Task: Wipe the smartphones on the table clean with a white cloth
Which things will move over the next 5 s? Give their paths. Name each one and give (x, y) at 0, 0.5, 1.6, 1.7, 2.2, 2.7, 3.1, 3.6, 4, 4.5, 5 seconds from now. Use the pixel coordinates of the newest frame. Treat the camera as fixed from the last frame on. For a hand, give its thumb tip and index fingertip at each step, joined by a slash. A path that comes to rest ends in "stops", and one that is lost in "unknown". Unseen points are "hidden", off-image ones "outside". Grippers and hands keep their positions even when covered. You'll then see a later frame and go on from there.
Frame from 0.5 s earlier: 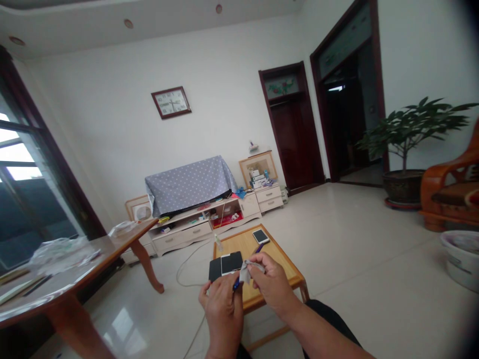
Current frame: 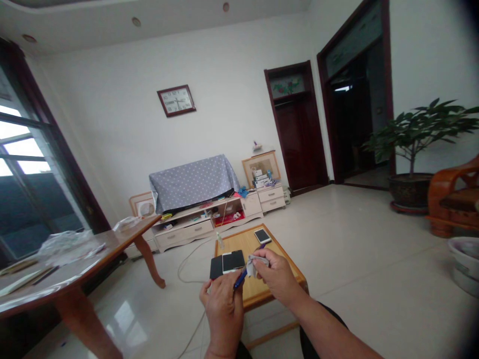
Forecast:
small white cloth: (254, 265) (256, 262) (249, 271) (233, 292) (241, 281) (244, 281) (269, 252) (270, 257) (269, 248) stops
left hand: (238, 286)/(243, 274) (237, 290)/(242, 277) (233, 294)/(239, 281) (230, 296)/(238, 283) (236, 293)/(241, 282) (240, 293)/(244, 283) (237, 285)/(236, 276) (239, 287)/(240, 276) (241, 292)/(248, 274) (256, 292)/(240, 266) (252, 291)/(240, 269)
right hand: (253, 263)/(250, 262) (256, 260)/(253, 259) (251, 267)/(246, 265) (239, 285)/(232, 283) (247, 273)/(242, 271) (248, 273)/(244, 271) (270, 245)/(265, 247) (271, 246)/(264, 253) (270, 252)/(269, 254) (269, 252)/(265, 253) (269, 251)/(263, 250)

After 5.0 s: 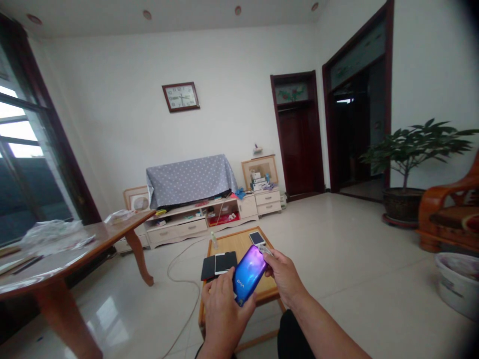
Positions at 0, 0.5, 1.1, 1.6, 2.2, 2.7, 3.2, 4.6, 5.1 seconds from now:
blue-purple smartphone: (249, 274) (248, 274) (239, 273) (240, 277) (243, 280) (235, 281) (232, 286) (247, 285) (249, 279)
small white cloth: (265, 250) (263, 251) (250, 261) (250, 264) (250, 265) (239, 263) (234, 265) (250, 268) (254, 266)
left hand: (246, 293)/(235, 270) (247, 291)/(234, 268) (241, 285)/(227, 268) (243, 289)/(232, 268) (244, 291)/(235, 270) (238, 292)/(229, 272) (236, 296)/(228, 276) (251, 296)/(239, 275) (253, 291)/(241, 271)
right hand: (265, 253)/(260, 252) (263, 254)/(258, 252) (257, 261)/(252, 260) (252, 264)/(256, 267) (258, 269)/(255, 271) (246, 268)/(243, 271) (238, 266)/(237, 270) (254, 270)/(252, 271) (261, 270)/(259, 273)

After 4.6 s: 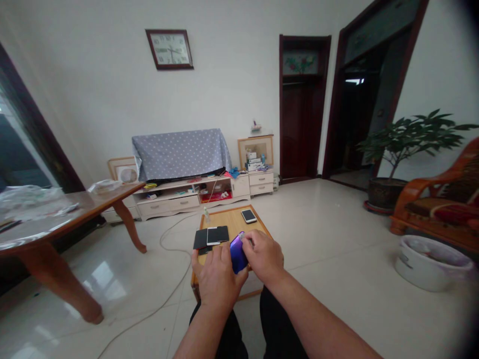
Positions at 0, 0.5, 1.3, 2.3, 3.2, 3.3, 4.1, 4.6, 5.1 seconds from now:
blue-purple smartphone: (238, 253) (241, 248) (234, 241) (244, 230) (247, 241) (246, 243) (240, 242) stops
small white cloth: (242, 238) (246, 237) (237, 248) (245, 227) (252, 219) (247, 223) (251, 232) stops
left hand: (242, 262)/(231, 244) (244, 259)/(233, 240) (234, 251)/(223, 236) (243, 238)/(239, 225) (246, 252)/(239, 233) (246, 252)/(240, 234) (241, 254)/(231, 235) stops
right hand: (246, 240)/(244, 241) (253, 241)/(250, 243) (246, 246)/(244, 249) (251, 228)/(249, 229) (255, 224)/(252, 226) (252, 226)/(249, 228) (254, 233)/(253, 237) stops

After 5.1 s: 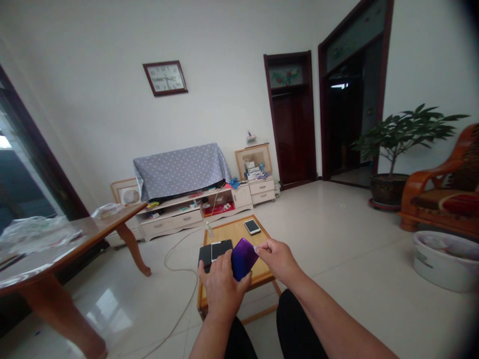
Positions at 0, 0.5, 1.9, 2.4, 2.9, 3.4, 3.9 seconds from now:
blue-purple smartphone: (243, 258) (244, 257) (246, 259) (247, 258) (240, 262) (233, 259) (236, 265)
small white cloth: (256, 249) (256, 247) (256, 248) (262, 249) (241, 242) (233, 244) (233, 236)
left hand: (246, 271)/(234, 252) (246, 270)/(234, 251) (253, 267)/(249, 256) (251, 271)/(253, 255) (234, 251)/(241, 248) (225, 247)/(241, 249) (227, 249)/(244, 253)
right hand: (258, 248)/(259, 252) (258, 246)/(260, 251) (254, 246)/(252, 245) (257, 233)/(255, 237) (245, 246)/(242, 247) (240, 261)/(230, 244) (242, 252)/(232, 236)

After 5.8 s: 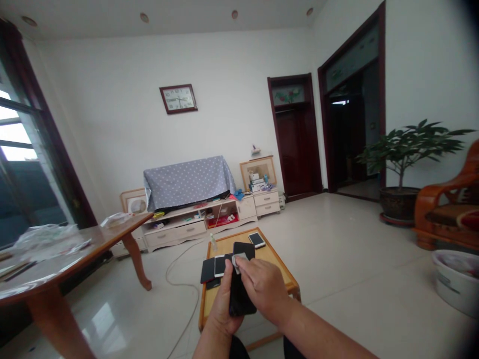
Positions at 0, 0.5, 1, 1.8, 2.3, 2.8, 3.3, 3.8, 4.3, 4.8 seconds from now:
blue-purple smartphone: (241, 279) (239, 278) (241, 280) (238, 278) (231, 272) (236, 272) (241, 277) (247, 282) stops
small white cloth: (238, 261) (235, 277) (244, 257) (245, 267) (242, 297) (233, 290) (235, 273) (243, 257) (245, 261) (242, 265)
left hand: (231, 264)/(248, 268) (230, 264)/(247, 268) (232, 263)/(245, 262) (229, 264)/(244, 262) (222, 260)/(239, 259) (227, 263)/(245, 267) (230, 262)/(248, 269) (238, 263)/(253, 266) stops
right hand: (244, 271)/(235, 262) (242, 284)/(234, 278) (250, 263)/(242, 258) (253, 268)/(245, 264) (246, 303)/(242, 304) (240, 287)/(239, 293) (242, 272)/(239, 277) (248, 258)/(245, 260) stops

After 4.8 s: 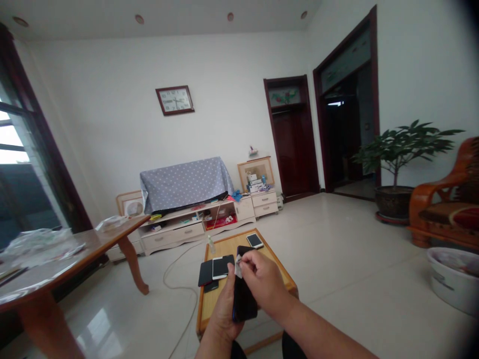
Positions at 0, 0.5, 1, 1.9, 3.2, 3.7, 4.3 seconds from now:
blue-purple smartphone: (243, 285) (239, 281) (242, 282) (243, 282) (241, 285) (240, 284) (233, 279)
small white cloth: (239, 266) (238, 278) (243, 263) (252, 253) (235, 278) (242, 270) (243, 298)
left hand: (235, 266)/(251, 269) (233, 266)/(247, 267) (235, 265)/(246, 266) (236, 267)/(250, 267) (234, 266)/(249, 269) (232, 267)/(245, 266) (224, 264)/(243, 268)
right hand: (246, 262)/(243, 264) (247, 271)/(245, 275) (250, 262)/(248, 266) (256, 254)/(254, 259) (243, 274)/(239, 277) (248, 269)/(245, 272) (250, 298)/(247, 302)

